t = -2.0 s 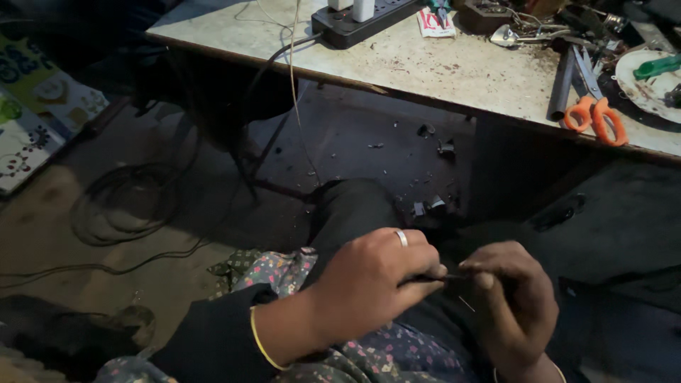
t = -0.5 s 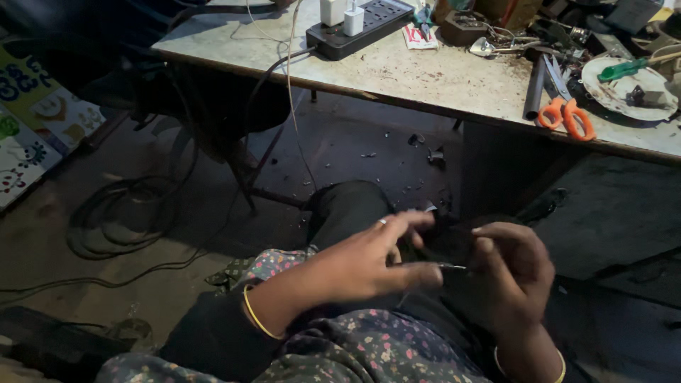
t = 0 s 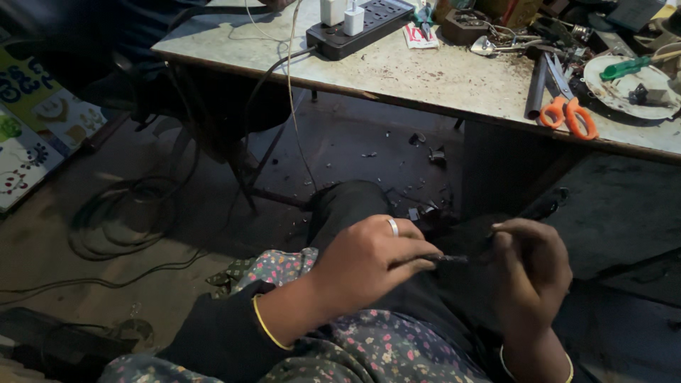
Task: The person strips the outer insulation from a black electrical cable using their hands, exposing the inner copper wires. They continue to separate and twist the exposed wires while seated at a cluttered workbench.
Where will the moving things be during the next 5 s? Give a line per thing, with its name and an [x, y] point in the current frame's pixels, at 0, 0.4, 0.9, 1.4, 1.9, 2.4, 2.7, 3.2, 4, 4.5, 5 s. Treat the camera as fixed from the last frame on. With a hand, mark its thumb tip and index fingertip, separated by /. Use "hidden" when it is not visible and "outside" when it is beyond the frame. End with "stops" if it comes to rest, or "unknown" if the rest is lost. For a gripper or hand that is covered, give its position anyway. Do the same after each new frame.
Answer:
black electrical cable with exposed wire ends: [455, 260] [456, 248] [448, 259] [464, 255] [452, 272] [446, 255] [449, 258] [444, 262] [434, 240] [417, 223] [424, 228]
left hand: [427, 269]/[432, 256] [423, 257]/[433, 233] [426, 259]/[436, 272] [428, 274]/[458, 268] [441, 300]/[437, 260] [433, 282]/[434, 269] [441, 346]/[449, 342] [422, 274]/[420, 252] [399, 264]/[424, 240] [393, 227]/[408, 226] [397, 234]/[408, 230]
right hand: [498, 234]/[499, 225] [503, 220]/[491, 217] [503, 238]/[504, 230] [494, 214]/[484, 211] [494, 236]/[493, 227] [474, 231]/[468, 223] [492, 221]/[484, 215] [488, 228]/[483, 220] [462, 211]/[444, 207] [492, 210]/[490, 188] [480, 215]/[495, 175]

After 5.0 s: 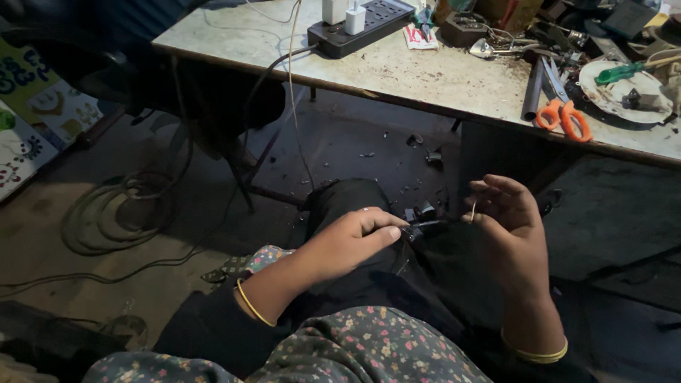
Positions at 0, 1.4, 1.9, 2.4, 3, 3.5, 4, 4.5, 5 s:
black electrical cable with exposed wire ends: [421, 227] [404, 206] [404, 218] [419, 254] [423, 240] [397, 207] [405, 209] [376, 215] [385, 208]
left hand: [395, 233]/[405, 229] [383, 206]/[396, 211] [382, 218]/[399, 225] [401, 274]/[393, 260] [396, 260]/[408, 242] [372, 202]/[384, 207] [379, 207]/[394, 212] [365, 193]/[377, 189] [363, 184]/[369, 172]
right hand: [477, 215]/[493, 175] [480, 134]/[498, 103] [419, 237]/[421, 229] [447, 214]/[447, 208] [447, 214]/[431, 193] [427, 248]/[422, 218] [428, 216]/[423, 210] [388, 239]/[382, 248] [415, 240]/[405, 242]

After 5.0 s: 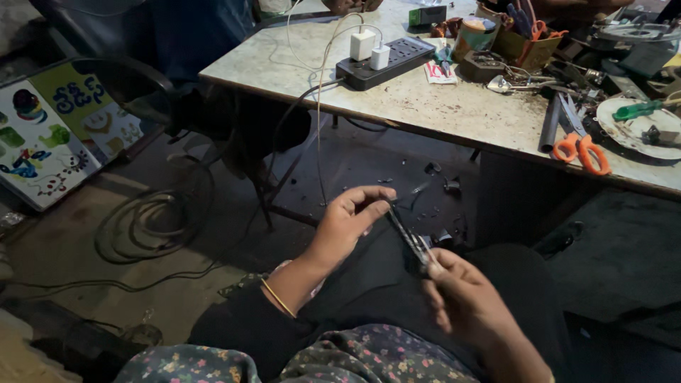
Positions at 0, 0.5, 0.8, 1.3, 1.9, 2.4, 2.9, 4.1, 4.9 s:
black electrical cable with exposed wire ends: [404, 231] [450, 253] [434, 256] [433, 249] [435, 257] [416, 227] [419, 234] [396, 260] [370, 254]
left hand: [384, 207]/[390, 195] [423, 263]/[423, 251] [413, 249]/[406, 254] [413, 247]/[413, 251] [418, 259]/[418, 251] [401, 231]/[406, 223] [402, 233]/[406, 226] [391, 250]/[388, 238] [364, 204]/[365, 208]
right hand: [433, 263]/[424, 265] [534, 242]/[509, 246] [546, 228]/[512, 219] [471, 262]/[467, 244] [466, 255]/[457, 252] [553, 248]/[529, 241] [419, 286]/[417, 259] [404, 285]/[404, 280] [387, 306]/[390, 301]

